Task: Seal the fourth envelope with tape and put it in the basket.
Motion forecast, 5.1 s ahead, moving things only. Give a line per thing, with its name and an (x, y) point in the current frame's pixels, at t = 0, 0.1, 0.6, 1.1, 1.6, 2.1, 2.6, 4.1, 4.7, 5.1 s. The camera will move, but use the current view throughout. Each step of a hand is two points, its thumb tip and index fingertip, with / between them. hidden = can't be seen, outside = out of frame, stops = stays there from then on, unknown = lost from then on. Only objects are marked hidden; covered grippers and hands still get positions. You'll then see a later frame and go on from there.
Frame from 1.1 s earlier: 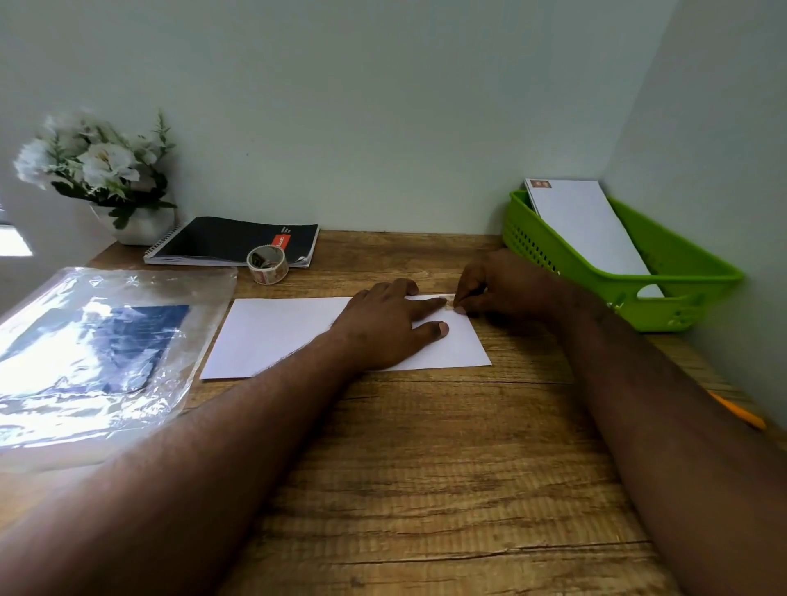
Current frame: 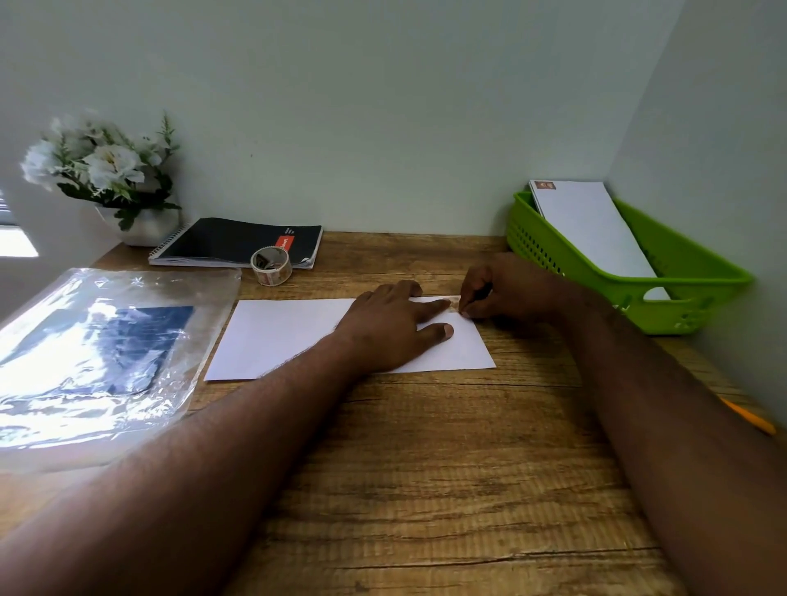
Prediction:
white stamped envelope: (342, 333) (342, 333) (342, 333) (342, 333) (342, 333) (342, 333) (342, 333) (404, 298) (625, 87) (609, 223)
left hand: (448, 325)/(447, 294) (449, 324)/(447, 295) (449, 324)/(447, 295) (449, 326)/(447, 294) (449, 325)/(451, 294) (451, 326)/(451, 298) (450, 326)/(436, 274) (414, 211)/(407, 209) (556, 38)/(566, 37) (586, 162)/(566, 169)
right hand: (463, 312)/(457, 310) (465, 316)/(464, 316) (465, 314)/(455, 311) (465, 318)/(460, 313) (464, 318)/(462, 312) (456, 308)/(468, 299) (453, 287)/(446, 282) (511, 203)/(512, 187) (720, 148)/(714, 145) (653, 240)/(679, 209)

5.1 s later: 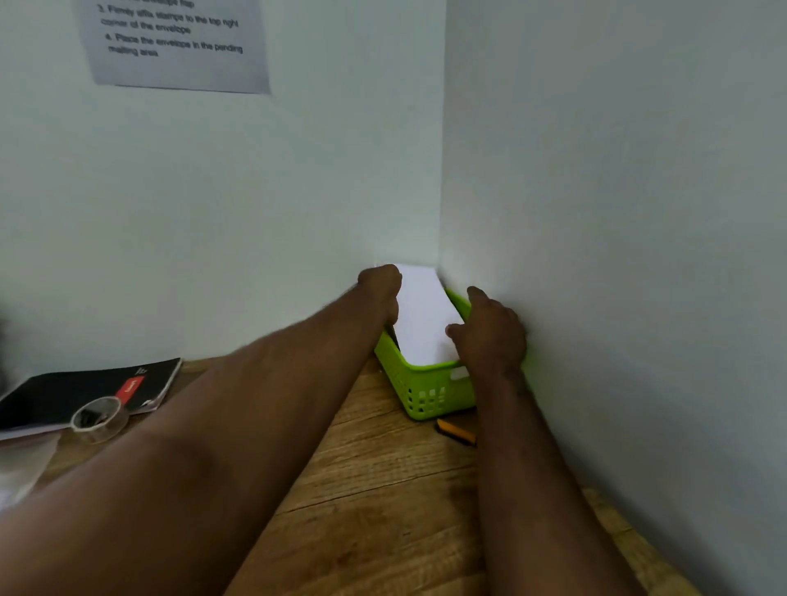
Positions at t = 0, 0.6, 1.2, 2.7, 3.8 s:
roll of patterned tape: (100, 419) (100, 419) (100, 419) (561, 457) (549, 471)
orange craft knife: (457, 433) (457, 433) (457, 433) (511, 478) (504, 466)
left hand: (394, 271)/(388, 276) (431, 297)/(425, 310) (182, 422)/(169, 372) (484, 450)/(483, 432) (488, 444)/(481, 432)
right hand: (459, 325)/(472, 296) (460, 321)/(470, 308) (259, 372)/(269, 368) (540, 477)/(559, 409) (514, 498)/(537, 410)

